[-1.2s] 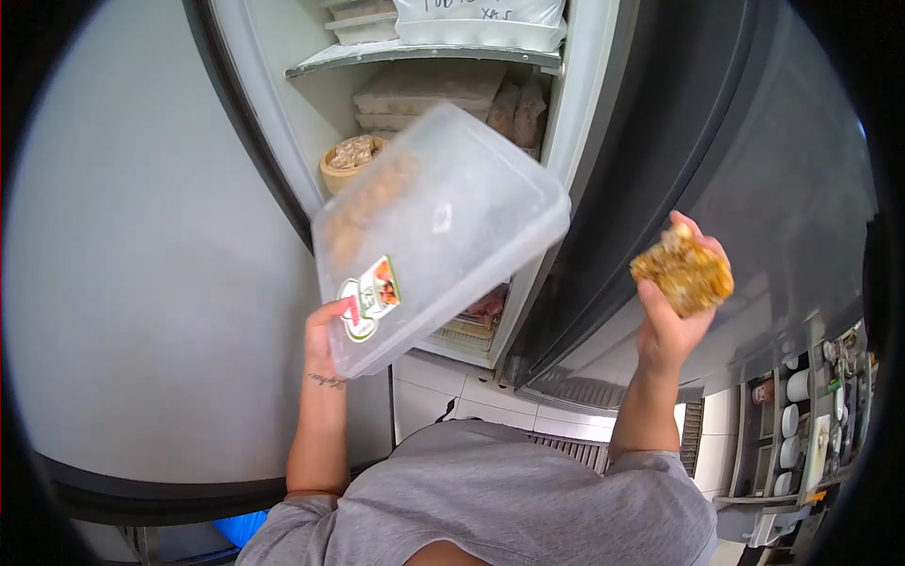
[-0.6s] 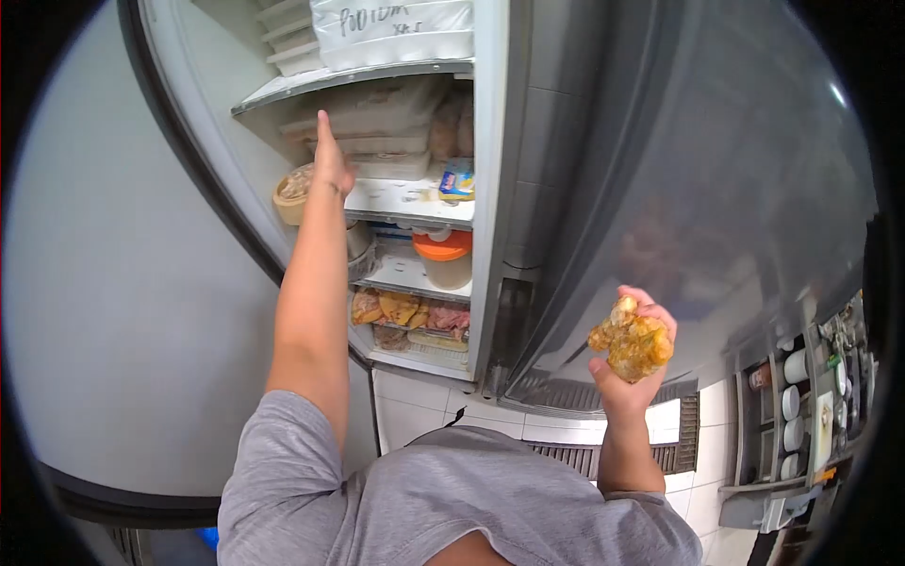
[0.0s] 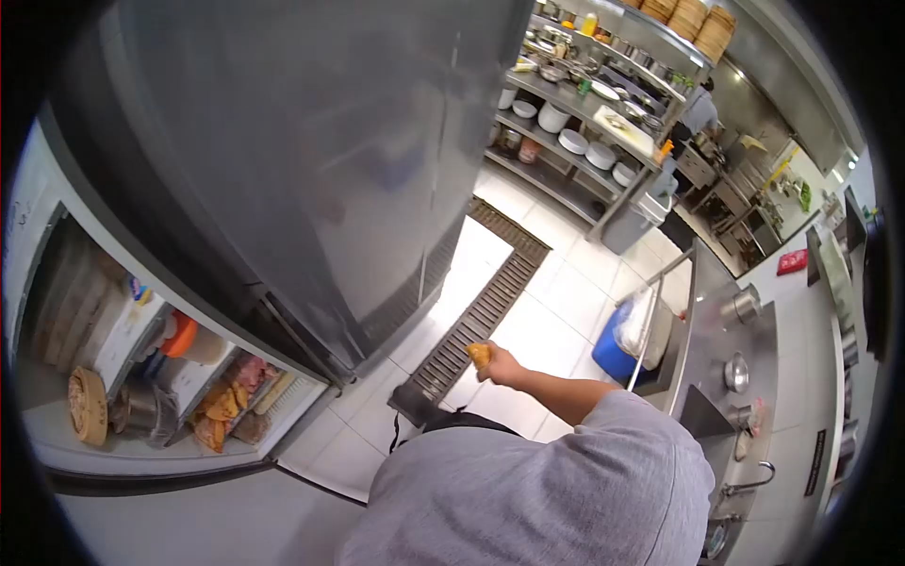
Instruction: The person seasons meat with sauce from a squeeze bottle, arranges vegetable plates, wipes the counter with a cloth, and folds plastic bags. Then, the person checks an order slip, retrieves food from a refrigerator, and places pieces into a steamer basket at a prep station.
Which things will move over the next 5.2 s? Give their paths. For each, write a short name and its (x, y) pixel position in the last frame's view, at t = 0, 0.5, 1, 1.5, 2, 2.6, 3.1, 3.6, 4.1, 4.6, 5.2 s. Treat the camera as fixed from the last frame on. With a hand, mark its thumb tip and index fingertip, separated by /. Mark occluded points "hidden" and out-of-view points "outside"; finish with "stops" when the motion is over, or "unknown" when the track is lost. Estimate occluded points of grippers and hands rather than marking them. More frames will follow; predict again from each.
bunch of golden food rolls: (479, 355) (585, 357) (620, 257) (589, 140) (574, 131) (574, 143) (570, 142) (575, 134) (560, 105) (523, 76) (562, 73)
small white dish: hidden hidden hidden hidden hidden hidden hidden (599, 173) (572, 106) (564, 96) (559, 94)
grey refrigerator door: (212, 526) (281, 476) hidden hidden hidden hidden hidden hidden hidden hidden hidden
left hand: (348, 493)/(336, 492) (386, 427)/(379, 429) (537, 225)/(523, 221) (589, 134)/(595, 140) (571, 128)/(573, 130) (571, 140)/(572, 144) (568, 139)/(568, 144) (572, 130)/(573, 134) (556, 100)/(555, 102) (521, 71)/(522, 73) (559, 65)/(557, 72)
right hand: (477, 376)/(481, 353) (578, 370)/(589, 361) (614, 263)/(618, 261) (589, 141)/(594, 136) (618, 174)/(618, 174) (619, 183)/(621, 184) (619, 184)/(621, 186) (607, 166)/(607, 166) (588, 96)/(587, 95) (567, 91)/(567, 88) (562, 73)/(559, 74)

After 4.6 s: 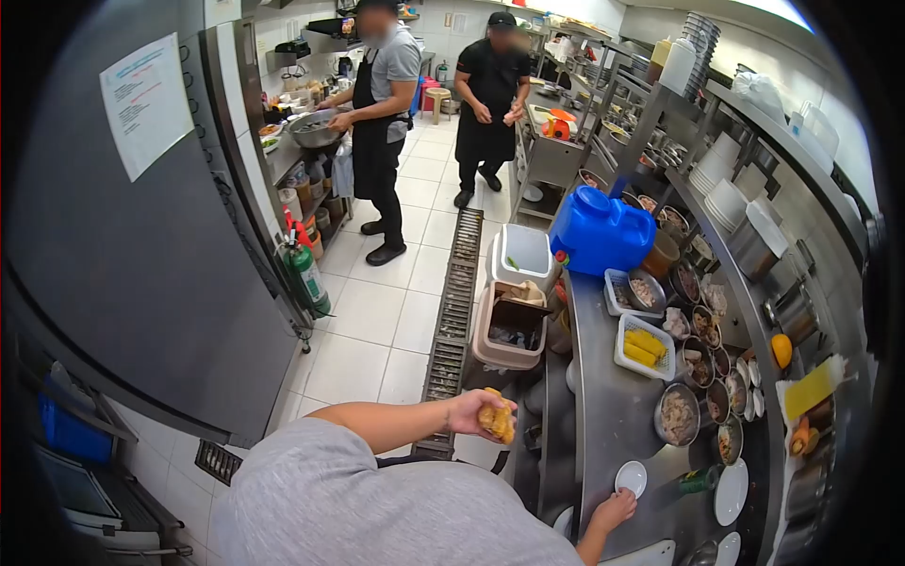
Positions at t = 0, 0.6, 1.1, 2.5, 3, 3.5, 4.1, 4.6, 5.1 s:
bunch of golden food rolls: (496, 417) (642, 464) (639, 463) (641, 457) (641, 457) (641, 457) (641, 457) (646, 453) (644, 442)
small white dish: (631, 480) (630, 470) (630, 470) (630, 470) (630, 470) (630, 470) (630, 470) (641, 461) (641, 441)
round bamboo steamer basket: hidden hidden hidden hidden hidden hidden (638, 390) (636, 397) (641, 441)
left hand: (503, 407)/(516, 409) (652, 447)/(643, 450) (640, 442)/(641, 442) (709, 351)/(717, 356) (684, 349)/(689, 354) (670, 353)/(670, 363) (622, 373)/(621, 374) (620, 388)/(629, 377) (627, 434)/(635, 418)
right hand: (616, 494)/(623, 491) (640, 465)/(645, 454) (629, 470)/(653, 455) unknown

